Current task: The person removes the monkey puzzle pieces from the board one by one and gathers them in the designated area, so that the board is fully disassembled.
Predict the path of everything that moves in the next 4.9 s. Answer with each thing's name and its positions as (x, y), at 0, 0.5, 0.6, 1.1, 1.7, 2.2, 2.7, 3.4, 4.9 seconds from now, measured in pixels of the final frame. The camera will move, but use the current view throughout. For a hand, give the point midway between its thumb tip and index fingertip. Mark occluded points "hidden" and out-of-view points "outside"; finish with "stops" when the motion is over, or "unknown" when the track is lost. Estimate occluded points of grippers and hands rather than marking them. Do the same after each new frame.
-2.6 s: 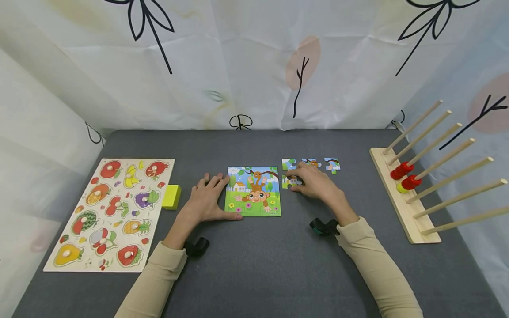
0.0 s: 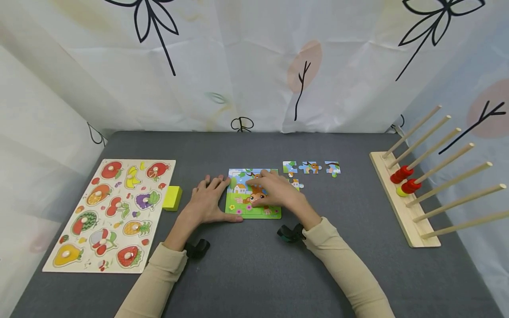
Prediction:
right hand: (248, 196) (245, 197) (245, 197) (245, 197) (246, 196) (246, 196) (246, 196) (247, 194) (257, 186)

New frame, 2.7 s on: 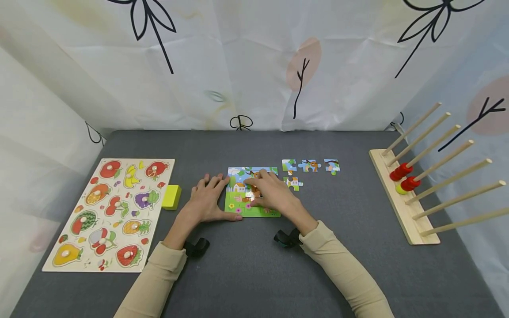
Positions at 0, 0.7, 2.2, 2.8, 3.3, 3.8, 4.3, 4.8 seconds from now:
jigsaw piece with the monkey's face: (254, 192) (253, 192) (260, 189) (295, 184) (316, 182) (313, 183) stops
right hand: (245, 195) (246, 193) (256, 185) (290, 181) (312, 181) (307, 186) (306, 186) (302, 183)

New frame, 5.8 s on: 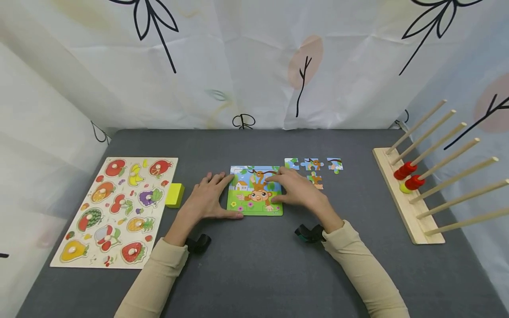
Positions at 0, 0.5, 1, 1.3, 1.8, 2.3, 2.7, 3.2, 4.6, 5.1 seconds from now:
jigsaw piece with monkey's ear and bushes: (273, 189) (272, 189) (272, 189) (272, 189) (272, 189) (271, 188) (271, 188) (270, 188) (290, 183) (327, 182)
right hand: (268, 194) (265, 195) (263, 194) (264, 195) (264, 195) (264, 195) (263, 195) (263, 195) (285, 186) (323, 185)

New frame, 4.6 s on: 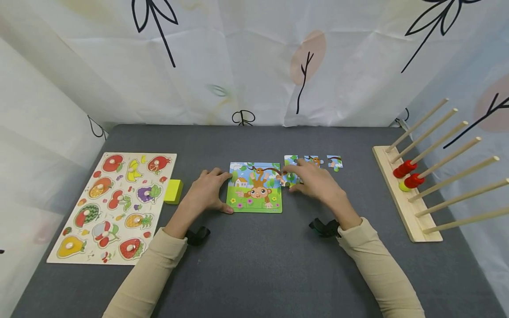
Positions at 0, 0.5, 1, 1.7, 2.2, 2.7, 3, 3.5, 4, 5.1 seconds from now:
jigsaw piece with monkey's ear and bushes: (290, 180) (327, 180) (337, 179) stops
right hand: (285, 183) (323, 183) (332, 181) (330, 180) (305, 181) (279, 182) (260, 186) (239, 198) (233, 203) (233, 203)

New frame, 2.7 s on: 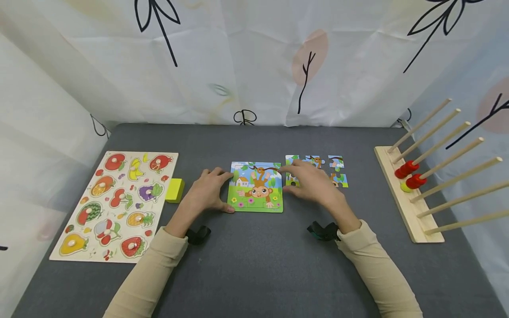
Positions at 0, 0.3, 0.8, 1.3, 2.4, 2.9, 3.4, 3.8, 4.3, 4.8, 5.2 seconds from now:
green corner jigsaw piece with flowers: (238, 201) (238, 201) (238, 201) (237, 201) (237, 200) (238, 201) (237, 200) (237, 200) (241, 198) (267, 196) (280, 193)
right hand: (280, 182) (261, 185) (239, 198) (234, 202) (233, 203) (233, 203) (233, 203) (233, 202) (238, 199) (261, 198) (277, 195)

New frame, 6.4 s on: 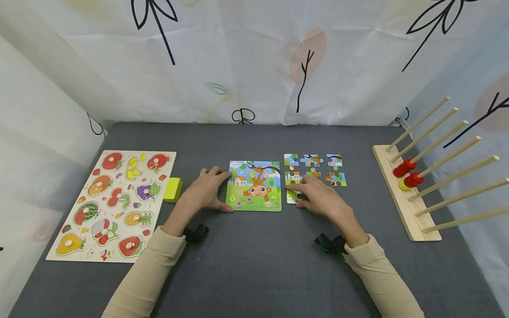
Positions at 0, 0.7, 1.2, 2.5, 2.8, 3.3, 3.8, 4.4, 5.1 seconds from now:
right hand: (289, 197) (291, 199) (291, 198) (260, 199) (251, 203) (247, 205) stops

